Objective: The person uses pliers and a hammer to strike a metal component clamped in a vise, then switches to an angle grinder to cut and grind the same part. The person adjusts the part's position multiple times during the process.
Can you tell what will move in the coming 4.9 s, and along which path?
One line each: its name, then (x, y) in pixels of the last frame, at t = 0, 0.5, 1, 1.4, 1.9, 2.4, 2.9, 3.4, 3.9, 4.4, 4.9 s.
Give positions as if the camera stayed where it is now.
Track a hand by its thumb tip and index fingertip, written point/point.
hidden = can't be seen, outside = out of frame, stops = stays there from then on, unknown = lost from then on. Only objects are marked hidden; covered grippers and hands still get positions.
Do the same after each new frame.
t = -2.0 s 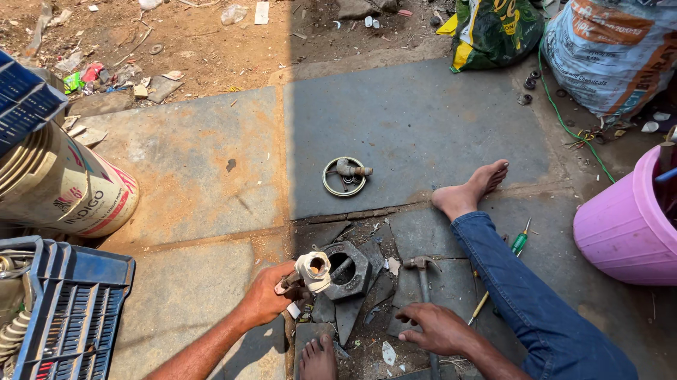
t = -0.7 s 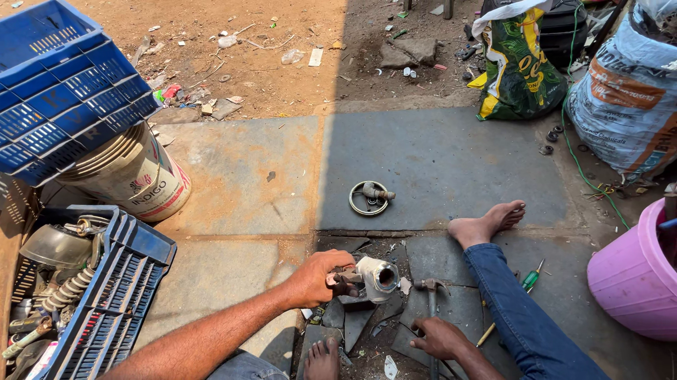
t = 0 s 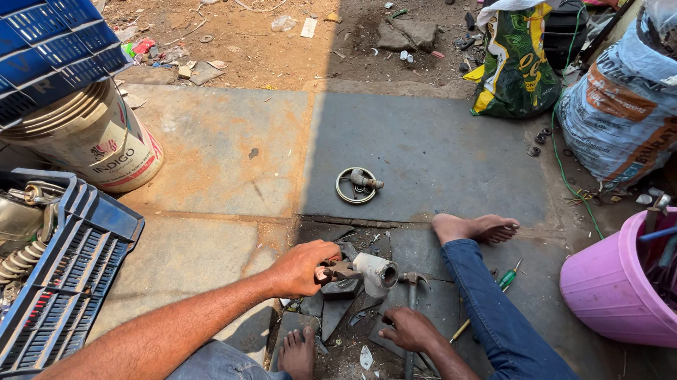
white pipe fitting: (376, 273) (374, 270) (377, 262) (375, 256) (372, 267) (372, 270) (373, 272) (368, 259) (368, 222) (331, 234) (324, 264)
pliers with pink-red handles: (332, 272) (333, 271) (337, 268) (335, 265) (335, 266) (338, 265) (338, 266) (337, 263) (338, 249) (306, 258) (300, 287)
left hand: (326, 278)/(331, 261) (332, 276)/(336, 264) (332, 277)/(337, 263) (339, 283)/(335, 267) (345, 283)/(343, 261) (341, 267)/(344, 252) (339, 265)/(342, 250) (354, 275)/(353, 250) (354, 274)/(340, 275) (307, 274)/(298, 272) (298, 299)/(293, 301)
right hand: (380, 335)/(388, 325) (377, 331)/(385, 321) (378, 332)/(385, 322) (377, 331)/(385, 322) (378, 332)/(384, 322) (381, 331)/(387, 321) (378, 332)/(386, 324) (379, 332)/(386, 325) (379, 332)/(385, 323) (388, 331)/(395, 323) (397, 336)/(401, 328)

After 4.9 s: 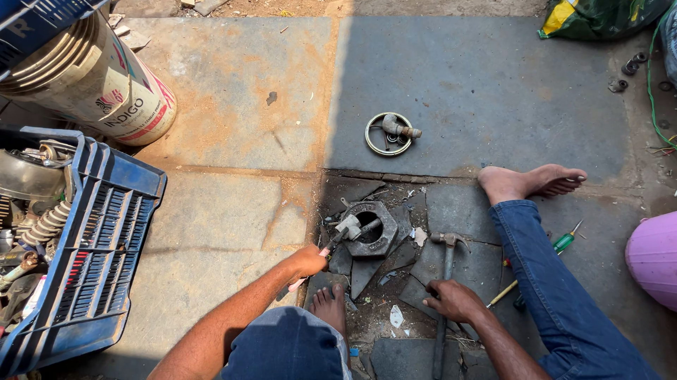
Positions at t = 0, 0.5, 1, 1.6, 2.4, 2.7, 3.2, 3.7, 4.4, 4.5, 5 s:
white pipe fitting: (349, 227) (351, 225) (354, 224) (353, 227) (350, 235) (354, 241) (354, 238) (349, 238) (356, 234) (354, 230) (356, 235)
claw hammer: (445, 285) (445, 285) (445, 285) (445, 288) (443, 274) (382, 263) (452, 271) (465, 253) (488, 298) (366, 267) (429, 271)
left hand: (323, 264)/(318, 264) (317, 270)/(319, 260) (313, 268)/(326, 250) (320, 273)/(320, 255) (323, 283)/(316, 267) (317, 279)/(316, 269) (317, 280)/(317, 271) stops
right hand: (426, 303)/(430, 293) (429, 302)/(433, 291) (431, 300)/(435, 291) (437, 293)/(449, 292) (442, 286)/(448, 290) (398, 275)/(405, 283) (446, 299)/(433, 275) (467, 279)/(451, 265) (476, 307)/(463, 275) (387, 269)/(395, 284) (425, 287)/(422, 268)

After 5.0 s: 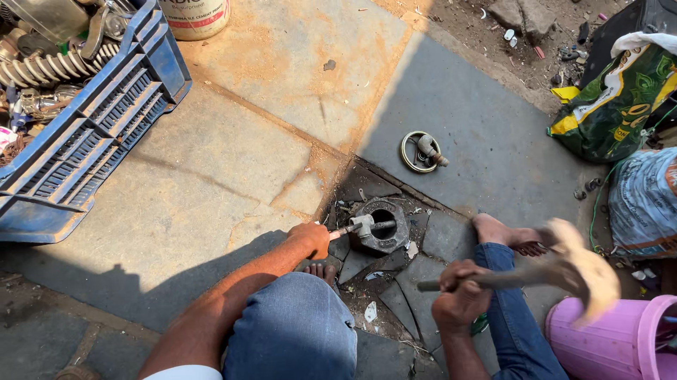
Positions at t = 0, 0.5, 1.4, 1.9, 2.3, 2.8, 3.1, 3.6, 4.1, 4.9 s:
white pipe fitting: (363, 225) (361, 224) (349, 208) (364, 230) (361, 232) (362, 232) (365, 237) (367, 220) (370, 240) (358, 226)
pliers with pink-red handles: (336, 234) (334, 233) (321, 219) (338, 241) (334, 240) (337, 238) (338, 246) (338, 238) (342, 250) (334, 248)
claw hammer: (520, 277) (627, 316) (410, 235) (407, 268) (602, 314) (645, 314) (402, 281) (434, 288) (415, 291) (415, 291)
left hand: (314, 252)/(315, 245) (312, 250)/(313, 246) (310, 247)/(310, 238) (311, 251)/(312, 243) (310, 255)/(313, 248) (315, 256)/(316, 250) (312, 247)/(313, 240) (337, 250)/(329, 236) (349, 257)/(348, 240) (346, 262)/(342, 252)
right hand: (473, 289)/(461, 273) (597, 329)/(556, 297) (417, 261)/(410, 281) (395, 273)/(398, 286) (552, 310)/(529, 288) (645, 323)/(604, 295) (389, 288)/(388, 300) (431, 305)/(419, 320) (414, 308)/(406, 325) (413, 305)/(406, 321)

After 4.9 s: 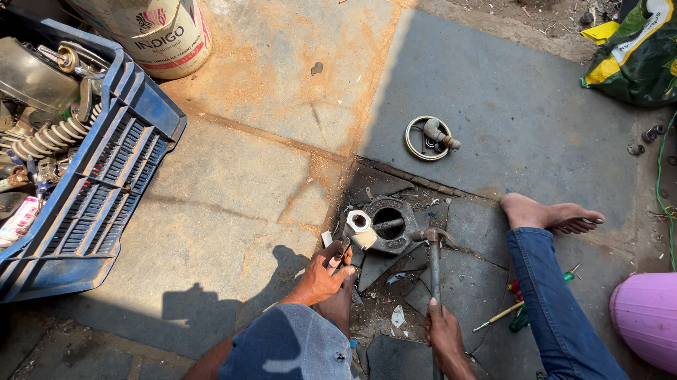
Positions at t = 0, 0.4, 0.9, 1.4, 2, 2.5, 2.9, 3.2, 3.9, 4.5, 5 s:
white pipe fitting: (360, 229) (370, 219) (385, 223) (393, 233) (391, 231) (392, 233) (391, 228) (388, 227) (368, 226) (398, 245) (392, 249)
pliers with pink-red handles: (338, 255) (345, 246) (352, 236) (362, 247) (363, 244) (364, 248) (362, 245) (361, 242) (339, 243) (372, 259) (367, 260)
claw hammer: (435, 284) (436, 283) (435, 289) (435, 290) (432, 279) (434, 285) (460, 265) (432, 281) (446, 288) (451, 294) (445, 292)
left hand: (353, 268)/(348, 259) (346, 262)/(335, 247) (355, 250)/(338, 236) (344, 257)/(348, 244) (346, 259)/(346, 243) (357, 264)/(347, 242) (360, 264)/(346, 243) (359, 261)/(346, 243) (335, 258)/(334, 244) (381, 286)/(376, 263) (378, 283)/(372, 265)
right hand: (433, 299)/(428, 316) (433, 299)/(429, 316) (433, 300)/(429, 317) (434, 301)/(429, 318) (430, 295)/(429, 310) (429, 289)/(432, 304) (448, 283)/(445, 294) (429, 292)/(428, 309) (436, 284)/(433, 298) (438, 293)/(437, 301) (427, 299)/(433, 307)

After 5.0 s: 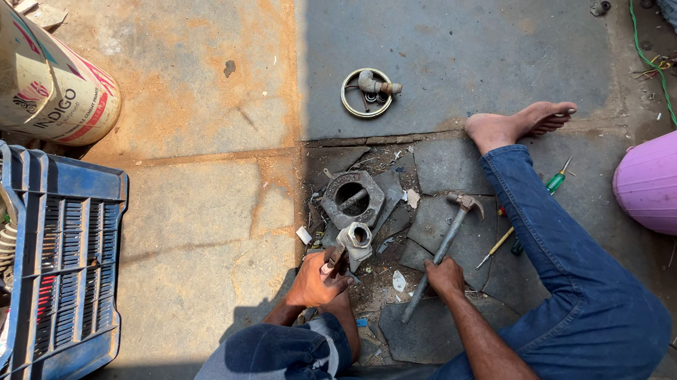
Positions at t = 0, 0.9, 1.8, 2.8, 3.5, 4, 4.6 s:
white pipe fitting: (355, 241) (326, 204) (353, 161) (400, 182) (412, 192) (400, 187) (378, 174)
pliers with pink-red handles: (333, 263) (308, 242) (306, 201) (356, 208) (367, 212) (351, 213) (333, 212)
claw hammer: (443, 248) (435, 230) (402, 279) (400, 272) (407, 274) (427, 303) (427, 303)
left hand: (350, 282)/(340, 265) (320, 268)/(313, 252) (307, 230)/(296, 202) (348, 229)/(338, 210) (357, 225)/(346, 212) (339, 238)/(330, 212) (326, 242)/(317, 210)
right hand: (427, 262)/(437, 267) (431, 249)/(437, 250) (391, 295)/(400, 298) (390, 277)/(397, 281) (397, 285)/(405, 289) (467, 268)/(472, 257) outside

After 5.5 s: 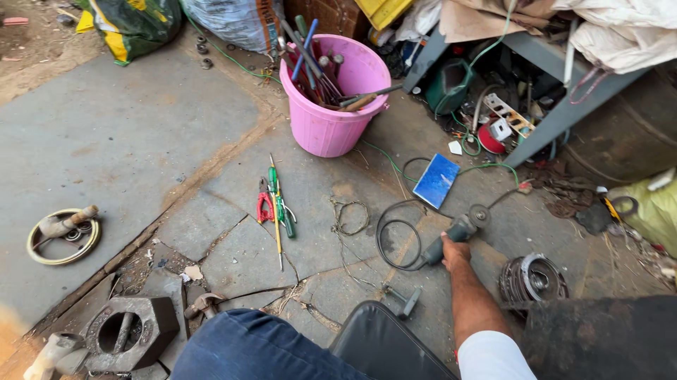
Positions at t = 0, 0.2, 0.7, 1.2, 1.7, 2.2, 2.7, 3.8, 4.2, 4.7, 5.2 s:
white pipe fitting: (78, 341) (85, 349) (71, 332) (66, 293) (148, 245) (149, 261) (154, 266) (130, 302) (129, 304) (127, 305) (143, 298)
pliers with pink-red handles: outside outside outside (78, 352) (184, 278) (192, 291) (205, 300) (98, 332) (91, 330) (87, 331) (108, 311)
angle grinder: (455, 235) (470, 241) (387, 226) (241, 198) (177, 216) (175, 224) (182, 239) (178, 237) (185, 247) (185, 251) (193, 250)
right hand: (442, 231)/(454, 245) (445, 231)/(468, 247) (433, 208)/(445, 189) (261, 212)/(253, 184) (187, 222)/(192, 216) (196, 197)/(180, 219) (213, 202)/(187, 235) (172, 223)/(209, 233) (182, 236)/(219, 243) (186, 252)/(219, 247) (195, 255)/(223, 247)

